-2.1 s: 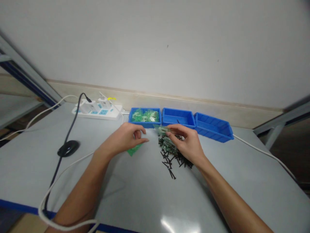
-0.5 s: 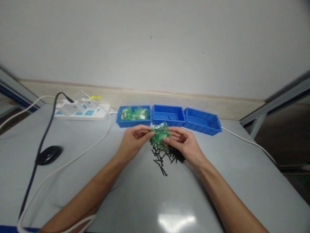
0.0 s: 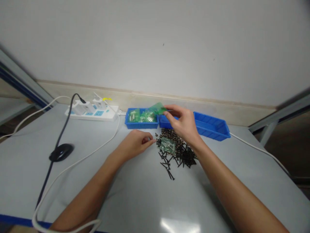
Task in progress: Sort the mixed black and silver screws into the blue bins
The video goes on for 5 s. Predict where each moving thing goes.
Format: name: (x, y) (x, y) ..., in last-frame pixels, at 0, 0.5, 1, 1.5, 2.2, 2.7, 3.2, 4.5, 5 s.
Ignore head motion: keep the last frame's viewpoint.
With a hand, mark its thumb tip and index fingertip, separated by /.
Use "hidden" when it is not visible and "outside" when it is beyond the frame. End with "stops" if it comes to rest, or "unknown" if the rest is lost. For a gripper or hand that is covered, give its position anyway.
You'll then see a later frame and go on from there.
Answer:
green plastic bag of parts: (155, 110) (146, 114) (149, 114) (149, 114) hidden hidden hidden hidden hidden
pale green bag of silver parts: (167, 146) (167, 146) (167, 146) (170, 138) (146, 107) (148, 110) stops
left hand: (155, 142)/(153, 144) (154, 141)/(152, 143) (163, 150)/(169, 144) (165, 135)/(165, 142) (151, 135)/(150, 139) (154, 136)/(156, 134) (153, 138)/(161, 135) (177, 126)/(180, 124) (181, 130)/(180, 128)
right hand: (164, 113)/(161, 109) (152, 111)/(146, 110) (173, 124)/(166, 119) (170, 143)/(169, 138) (151, 105)/(146, 102) (155, 108)/(151, 103) (193, 126)/(187, 122) (193, 129)/(188, 126) (185, 132)/(183, 127)

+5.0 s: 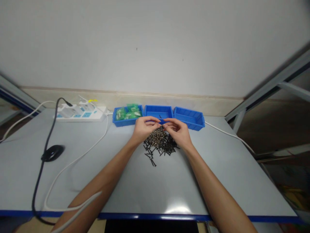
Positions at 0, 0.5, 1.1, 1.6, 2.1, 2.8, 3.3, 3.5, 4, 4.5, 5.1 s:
screw with silver head: hidden (157, 135) (169, 123) (176, 118) (180, 115) stops
black screw: hidden hidden hidden hidden (142, 132) (154, 132) (160, 115) stops
left hand: (160, 124)/(160, 122) (147, 130)/(152, 131) (141, 135)/(146, 133) (142, 134)/(143, 135) (143, 129)/(142, 131) (153, 134)/(150, 130) (140, 134)/(141, 134) (139, 133)/(142, 132) (151, 131)/(148, 128) (147, 131)/(146, 131) (141, 136)/(144, 136)
right hand: (163, 125)/(163, 121) (163, 140)/(157, 138) (171, 122)/(171, 119) (175, 118)/(176, 114) (169, 121)/(168, 117) (155, 133)/(155, 129) (161, 126)/(162, 115) (163, 125)/(163, 117) (152, 134)/(152, 129) (154, 132)/(155, 130) (150, 142)/(148, 138)

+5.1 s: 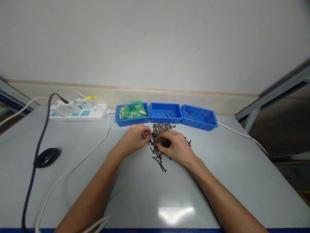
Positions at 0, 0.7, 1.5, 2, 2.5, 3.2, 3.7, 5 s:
heap of black screws: (162, 148) (162, 148) (167, 143) (171, 144) stops
black screw: (154, 138) (170, 111) (167, 112) hidden hidden hidden hidden hidden
right hand: (159, 144)/(156, 140) (172, 116)/(173, 111) (160, 150)/(162, 137) (168, 123)/(167, 124) (167, 131)/(166, 129) (171, 127)/(170, 115) (171, 127)/(170, 122) (168, 129)/(169, 115)

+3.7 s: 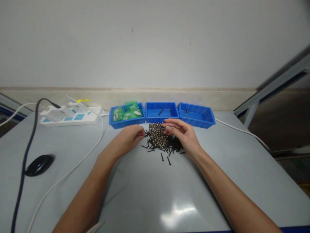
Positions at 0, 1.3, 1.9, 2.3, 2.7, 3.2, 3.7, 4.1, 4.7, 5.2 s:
screw with silver head: hidden hidden hidden hidden hidden hidden hidden hidden (148, 132) (158, 137)
left hand: (140, 136)/(142, 139) (144, 135)/(146, 136) (153, 137)/(153, 134) (145, 137)/(147, 134) (143, 133)/(144, 136) (150, 135)/(153, 132) (146, 134)/(148, 133) (145, 135)/(147, 134) (147, 133)/(148, 133) (157, 137)/(150, 131)
right hand: (166, 128)/(165, 122) (163, 130)/(164, 115) (158, 140)/(156, 135) (162, 130)/(162, 118) (163, 129)/(161, 124) (159, 136)/(158, 132) (162, 132)/(162, 116) (163, 131)/(162, 118) (163, 132)/(162, 121) (158, 137)/(157, 133)

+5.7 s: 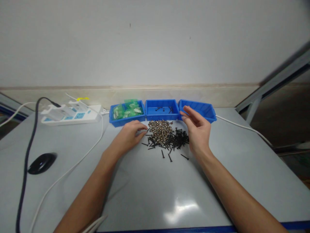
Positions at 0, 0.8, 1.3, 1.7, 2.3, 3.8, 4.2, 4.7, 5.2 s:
screw with silver head: (183, 113) (195, 111) stops
left hand: (145, 131)/(148, 131) (152, 132)/(153, 132) (144, 135)/(145, 137) (153, 131)/(152, 129) (147, 137)/(147, 137) (167, 153)/(168, 155) (157, 135)/(159, 135) (161, 134)/(157, 130) (158, 145)/(161, 147)
right hand: (181, 116)/(183, 108) (159, 134)/(156, 128) (164, 126)/(164, 112) (158, 135)/(156, 128) (163, 130)/(162, 114) (178, 148)/(176, 145) (176, 124)/(173, 114) (164, 138)/(161, 132) (168, 132)/(167, 130)

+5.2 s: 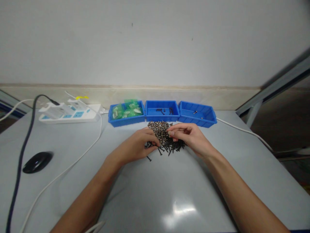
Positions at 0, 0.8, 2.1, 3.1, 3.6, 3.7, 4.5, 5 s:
left hand: (157, 146)/(161, 149) (158, 138)/(158, 138) (156, 139)/(156, 137) (154, 137)/(152, 135) (154, 144)/(156, 138) (148, 142)/(152, 138) (148, 140)/(150, 142) (148, 138)/(150, 140)
right hand: (168, 133)/(167, 132) (163, 141)/(160, 136) (161, 142)/(161, 138) (163, 135)/(161, 130) (163, 135)/(162, 128) (167, 127)/(167, 112) (169, 125)/(168, 116) (169, 126)/(167, 121)

